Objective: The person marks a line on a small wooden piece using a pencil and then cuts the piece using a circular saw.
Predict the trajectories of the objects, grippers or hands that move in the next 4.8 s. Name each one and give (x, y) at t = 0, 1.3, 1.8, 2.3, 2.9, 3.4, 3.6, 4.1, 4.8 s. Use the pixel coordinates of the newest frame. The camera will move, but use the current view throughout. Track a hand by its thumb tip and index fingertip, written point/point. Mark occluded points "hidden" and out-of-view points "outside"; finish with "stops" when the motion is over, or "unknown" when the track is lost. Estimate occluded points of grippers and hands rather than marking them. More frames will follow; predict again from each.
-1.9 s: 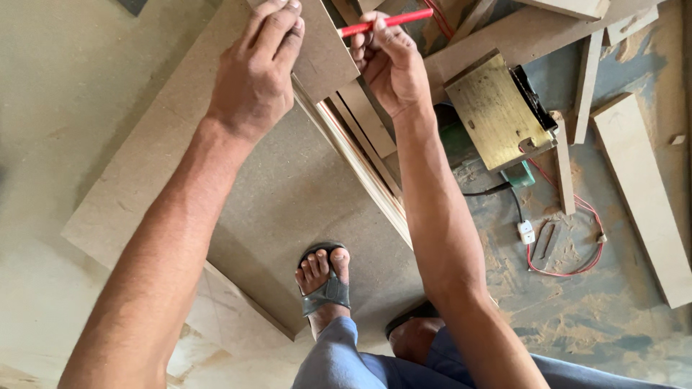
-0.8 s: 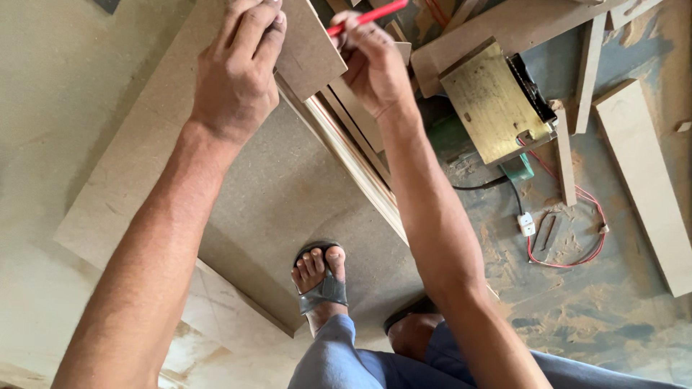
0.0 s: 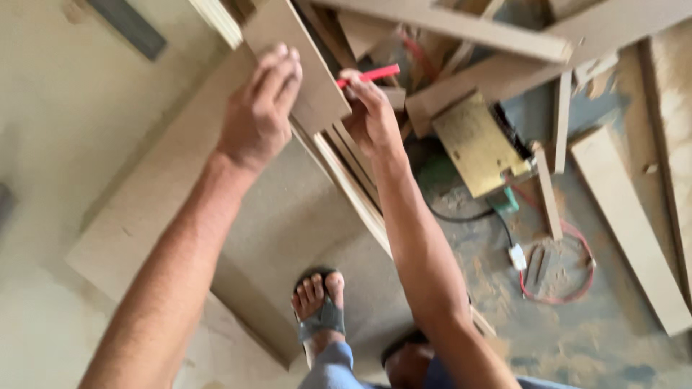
red pencil: (368, 76) (381, 58) (373, 74) (401, 47) (364, 84) (359, 87) (374, 67) (386, 110) (327, 130)
small rectangular wooden piece: (296, 65) (298, 66) (298, 67) (296, 66) (297, 64) (297, 68) (297, 66) (297, 65) (262, 110)
large L-shaped wooden board: (151, 211) (151, 211) (151, 211) (151, 211) (151, 211) (151, 211) (151, 211) (151, 211) (96, 318)
left hand: (292, 80)/(302, 68) (290, 86)/(300, 71) (292, 85)/(301, 71) (293, 82)/(301, 71) (294, 83)/(302, 68) (293, 84)/(299, 70) (290, 84)/(299, 70) (289, 98)/(280, 64) (218, 245)/(156, 205)
right hand: (358, 82)/(349, 77) (384, 56)/(373, 53) (364, 77)/(356, 76) (402, 49)/(390, 44) (354, 87)/(341, 83) (347, 92)/(333, 86) (374, 63)/(362, 60) (371, 85)/(363, 79) (317, 136)/(318, 115)

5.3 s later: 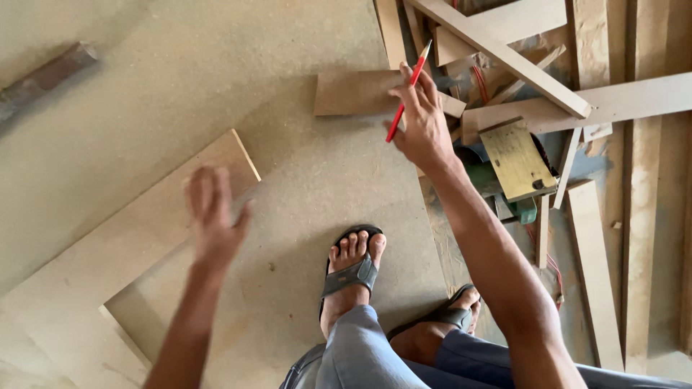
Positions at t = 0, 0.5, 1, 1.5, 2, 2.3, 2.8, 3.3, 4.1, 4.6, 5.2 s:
red pencil: (409, 92) (352, 186) stops
small rectangular wooden piece: (362, 93) (369, 88) (392, 53) (399, 49) (398, 41) (389, 55) (387, 54) (389, 59) (391, 68) stops
green circular saw: (510, 165) (510, 165) (508, 169) (539, 157) (521, 132) (496, 103) (487, 79) (481, 93) stops
left hand: (254, 205)/(224, 169) (341, 116)/(343, 69) (377, 100)/(364, 68) (387, 94)/(376, 67) (389, 86)/(377, 58) (388, 90)/(377, 60) (390, 88)/(378, 59) (389, 92)/(380, 64) (395, 90)/(379, 65) (392, 90)/(376, 71) (392, 90)/(376, 70)
right hand: (392, 123)/(397, 94) (375, 181)/(356, 167) (537, 211)/(522, 205) (559, 184)/(561, 179) (550, 132)/(546, 131) (530, 91)/(520, 93) (501, 62)/(498, 67) (494, 97)/(494, 105) (497, 85)/(497, 89) stops

